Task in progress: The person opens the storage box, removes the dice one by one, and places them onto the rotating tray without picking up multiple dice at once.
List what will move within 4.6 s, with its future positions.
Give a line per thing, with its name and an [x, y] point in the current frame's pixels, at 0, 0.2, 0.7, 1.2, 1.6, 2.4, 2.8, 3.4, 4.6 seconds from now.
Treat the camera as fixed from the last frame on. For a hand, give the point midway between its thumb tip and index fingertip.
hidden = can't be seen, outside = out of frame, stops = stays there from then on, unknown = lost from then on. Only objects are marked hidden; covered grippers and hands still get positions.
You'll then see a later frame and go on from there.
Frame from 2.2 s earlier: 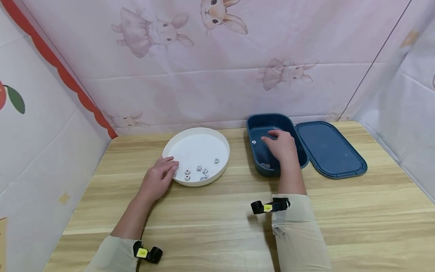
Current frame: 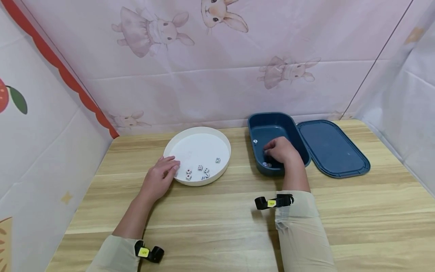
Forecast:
small white die: hidden [266, 152] [262, 142] [257, 131] [245, 132] [216, 144] [204, 156] hidden [206, 166]
right hand: [261, 150] [261, 148] [256, 143] [252, 131] [241, 132] [211, 146] [199, 159] [197, 168] [259, 147]

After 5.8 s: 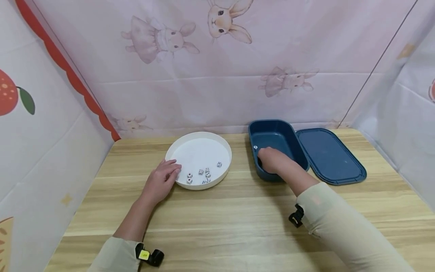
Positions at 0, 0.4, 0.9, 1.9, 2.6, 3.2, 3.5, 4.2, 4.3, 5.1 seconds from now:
small white die: hidden hidden [256, 143] [211, 171] [219, 175] stops
right hand: [259, 163] [258, 162] [250, 145] [207, 172] [206, 175] [223, 159] [250, 149] [268, 163] [268, 165] [265, 170]

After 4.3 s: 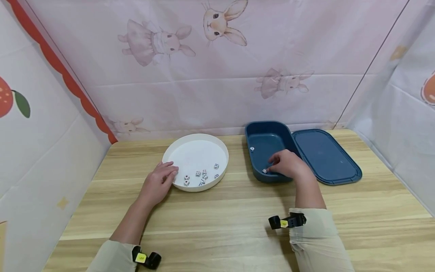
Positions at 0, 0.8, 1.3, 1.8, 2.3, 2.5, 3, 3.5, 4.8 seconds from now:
small white die: [264, 171] [264, 171] [264, 171] [264, 171] [262, 167] [262, 166] [259, 160] [260, 161] [250, 146]
right hand: [264, 166] [262, 171] [260, 170] [260, 171] [261, 169] [258, 166] [255, 160] [255, 159] [244, 146]

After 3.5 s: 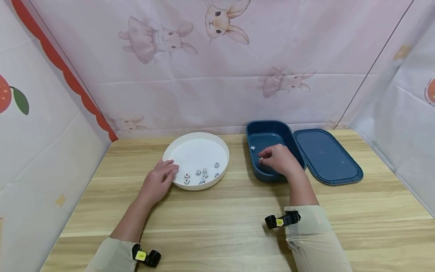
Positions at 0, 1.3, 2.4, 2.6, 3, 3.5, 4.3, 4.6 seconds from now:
small white die: [260, 160] [251, 146] [203, 176] [204, 177] [207, 178] [212, 179] stops
right hand: [256, 159] [245, 146] [200, 178] [200, 178] [201, 176] [233, 149] [252, 161] [254, 163]

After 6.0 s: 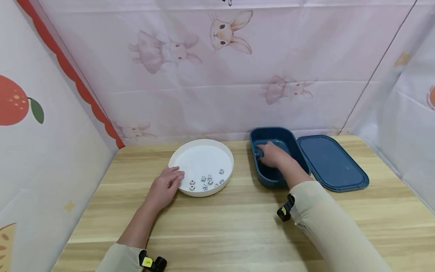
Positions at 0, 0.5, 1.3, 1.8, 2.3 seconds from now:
small white die: [258, 154] [252, 151] [241, 144] [221, 159] [214, 181]
right hand: [255, 152] [256, 159] [237, 145] [217, 160] [213, 167]

